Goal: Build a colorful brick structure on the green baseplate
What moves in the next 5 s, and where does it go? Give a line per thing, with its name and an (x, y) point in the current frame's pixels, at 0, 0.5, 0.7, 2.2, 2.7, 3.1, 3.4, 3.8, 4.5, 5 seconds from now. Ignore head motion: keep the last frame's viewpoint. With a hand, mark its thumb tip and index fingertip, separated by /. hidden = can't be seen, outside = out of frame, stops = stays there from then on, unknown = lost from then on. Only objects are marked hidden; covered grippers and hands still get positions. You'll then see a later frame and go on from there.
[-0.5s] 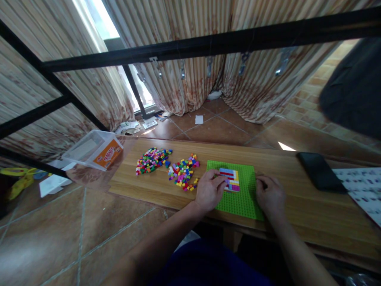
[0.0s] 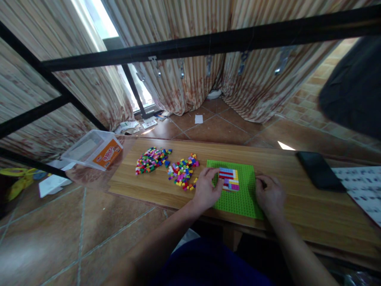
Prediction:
magenta brick: (198, 164) (198, 164) (198, 164) (198, 164) (198, 164) (198, 164) (199, 164) (207, 177) (214, 182) (216, 181)
left hand: (222, 180)/(221, 171) (226, 179)/(220, 169) (226, 179)/(221, 169) (202, 190)/(202, 182) (193, 177)/(194, 176) (198, 165)/(198, 164) (199, 166)/(200, 163) (208, 180)/(211, 179) (215, 184)/(218, 183) (215, 182)/(219, 182)

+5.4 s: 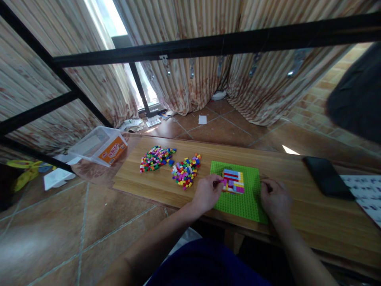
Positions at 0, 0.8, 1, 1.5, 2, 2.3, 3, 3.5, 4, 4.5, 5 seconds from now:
magenta brick: (224, 181) (220, 203) (214, 203) (214, 200) (225, 206) (225, 206) (226, 181) (230, 183) (227, 181) hidden hidden
left hand: (223, 182)/(226, 185) (219, 209)/(217, 212) (212, 208)/(213, 212) (177, 185)/(179, 186) (200, 200)/(201, 190) (224, 212)/(226, 209) (227, 186)/(227, 182) (228, 188)/(228, 181) (225, 187)/(227, 179) (223, 190)/(228, 183) (224, 193)/(228, 183)
right hand: (263, 183)/(260, 182) (218, 208)/(218, 200) (214, 207)/(212, 202) (212, 203)/(213, 199) (224, 203)/(222, 200) (226, 204)/(224, 196) (249, 205)/(248, 198) (246, 200)/(241, 191) (230, 194)/(229, 182) stops

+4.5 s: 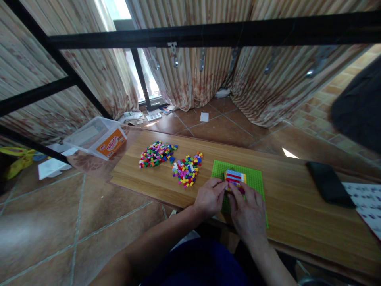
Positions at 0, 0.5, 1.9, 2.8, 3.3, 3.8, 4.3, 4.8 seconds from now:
left hand: (224, 191)/(229, 184) (225, 193)/(230, 184) (189, 174)/(185, 176) (181, 171)/(184, 168) (188, 170)/(191, 169) (216, 211)/(214, 207) (224, 206)/(223, 209) (224, 202)/(220, 208)
right hand: (231, 196)/(231, 184) (231, 195)/(231, 185) (219, 217)/(218, 209) (217, 216)/(216, 208) (218, 216)/(216, 209) (218, 216)/(220, 205) (219, 214)/(220, 202) (223, 213)/(223, 199)

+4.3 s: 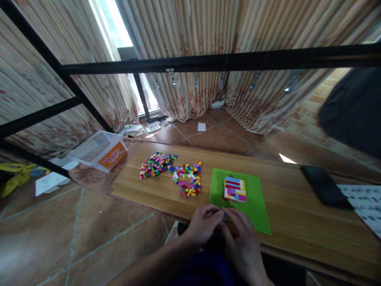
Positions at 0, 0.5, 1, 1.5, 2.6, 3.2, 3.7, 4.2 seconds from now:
blue brick: (223, 218) (222, 215) hidden hidden hidden hidden (227, 190) (227, 190)
left hand: (225, 213)/(224, 217) (225, 209)/(222, 216) (224, 187)/(220, 195) (229, 189)/(222, 198) (235, 191)/(219, 197) (233, 190)/(224, 195) (213, 188)/(207, 198) (180, 202)/(182, 197)
right hand: (221, 222)/(222, 210) (225, 221)/(224, 206) (248, 218)/(244, 210) (252, 215)/(247, 209) (252, 214)/(247, 208) (247, 213)/(243, 207) (238, 222)/(234, 216) (205, 210)/(201, 207)

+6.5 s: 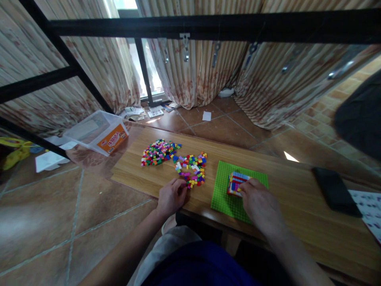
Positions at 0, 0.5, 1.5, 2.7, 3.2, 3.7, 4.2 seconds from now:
left hand: (185, 188)/(187, 187) (185, 188)/(187, 186) (185, 188)/(187, 187) (185, 187)/(186, 187) (184, 187)/(186, 186) (184, 185)/(187, 184) (183, 177)/(188, 175)
right hand: (245, 190)/(240, 196) (242, 189)/(239, 196) (242, 190)/(241, 190) (245, 205)/(243, 195) (220, 217)/(215, 209) (217, 221)/(213, 214) (218, 224)/(213, 217)

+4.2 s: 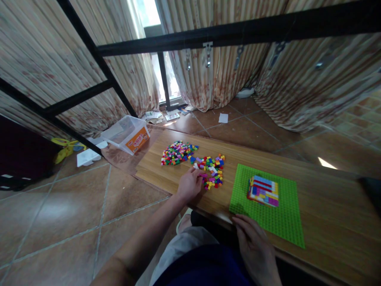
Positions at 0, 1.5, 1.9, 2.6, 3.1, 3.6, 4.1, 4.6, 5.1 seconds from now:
left hand: (201, 177)/(206, 176) (209, 185)/(211, 181) (209, 184)/(211, 181) (221, 195)/(224, 193) (209, 191)/(214, 185) (209, 190)/(212, 183) (240, 204)/(245, 201) (257, 212)/(253, 220) (250, 205)/(252, 205)
right hand: (237, 228)/(232, 221) (238, 229)/(232, 223) (238, 230)/(231, 224) (220, 188)/(218, 186) (212, 181)/(208, 178) (221, 188)/(218, 184) (266, 210)/(261, 203) (257, 216)/(252, 208) (266, 208)/(261, 203)

